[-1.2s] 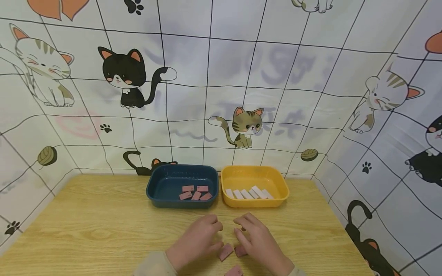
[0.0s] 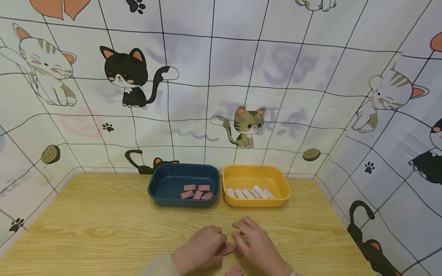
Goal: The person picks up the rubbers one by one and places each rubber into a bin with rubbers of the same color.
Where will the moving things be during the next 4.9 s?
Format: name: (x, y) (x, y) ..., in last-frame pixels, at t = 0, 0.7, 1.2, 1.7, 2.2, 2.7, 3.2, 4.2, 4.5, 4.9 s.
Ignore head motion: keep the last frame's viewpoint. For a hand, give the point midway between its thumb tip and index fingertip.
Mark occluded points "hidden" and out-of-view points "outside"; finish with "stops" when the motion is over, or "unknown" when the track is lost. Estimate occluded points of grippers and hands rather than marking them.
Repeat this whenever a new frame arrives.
pink rubber: (227, 249) (223, 245) (212, 226) (205, 215) (199, 205) (190, 196) (186, 193) (180, 185) (179, 187) hidden
left hand: (227, 252) (224, 247) (210, 229) (203, 220) (200, 209) (188, 202) (185, 199) (180, 189) stops
right hand: (235, 231) (235, 231) (231, 228) (225, 224) (223, 221) (222, 219) (221, 217) (220, 213) stops

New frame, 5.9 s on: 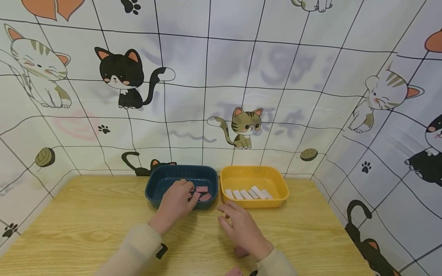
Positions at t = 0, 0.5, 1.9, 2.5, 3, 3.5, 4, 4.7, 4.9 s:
pink rubber: (241, 251) (241, 251) (241, 251) (243, 250) (243, 250) (241, 249) (236, 241) (230, 230) (229, 228)
left hand: (196, 195) (208, 204) (239, 243) (242, 252) (244, 255) (240, 255) (233, 245) (228, 235) (227, 233)
right hand: (220, 214) (227, 215) (242, 219) (243, 221) (242, 222) (243, 221) (240, 223) (237, 223) (236, 223)

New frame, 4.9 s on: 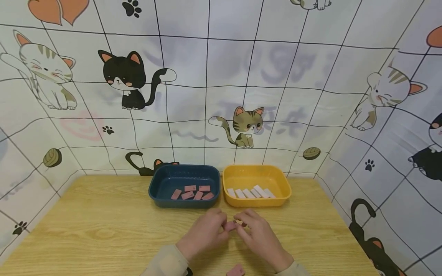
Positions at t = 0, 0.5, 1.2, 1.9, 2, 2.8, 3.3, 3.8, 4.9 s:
pink rubber: (231, 226) (222, 219) (205, 210) (187, 195) (186, 194) (183, 188) (181, 186) stops
left hand: (229, 231) (220, 224) (207, 213) (185, 200) (184, 199) (181, 192) (181, 190) (178, 188) (181, 185)
right hand: (237, 222) (236, 220) (235, 221) (232, 219) (231, 218) (221, 213) (219, 213) (220, 215) (221, 216)

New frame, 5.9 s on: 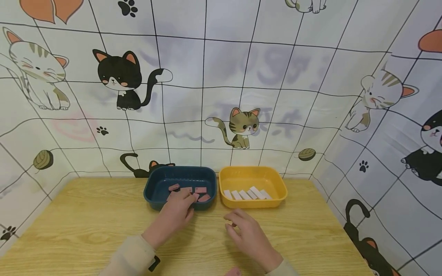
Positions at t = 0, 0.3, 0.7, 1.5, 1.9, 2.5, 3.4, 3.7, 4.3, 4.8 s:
pink rubber: (233, 272) (233, 272) (233, 272) (233, 272) (233, 272) (234, 271) (230, 270) (225, 261) (210, 239) (200, 223)
left hand: (197, 205) (204, 214) (210, 227) (222, 257) (231, 265) (233, 271) (232, 270) (222, 264) (207, 243) (197, 227)
right hand: (227, 223) (231, 223) (232, 223) (236, 226) (237, 226) (237, 228) (235, 231) (233, 232) (225, 230) (218, 223)

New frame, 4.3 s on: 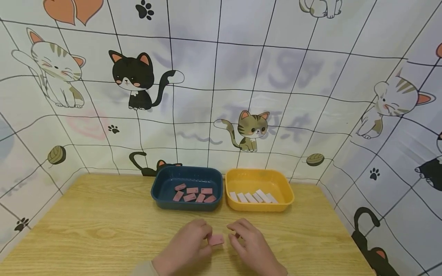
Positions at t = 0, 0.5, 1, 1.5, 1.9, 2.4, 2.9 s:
pink rubber: (216, 240) (206, 223) (195, 209) (184, 198) (177, 190) stops
left hand: (213, 244) (203, 228) (194, 214) (182, 206) (178, 197) (174, 194) (175, 191)
right hand: (231, 232) (224, 225) (218, 219) (213, 215) (208, 212) stops

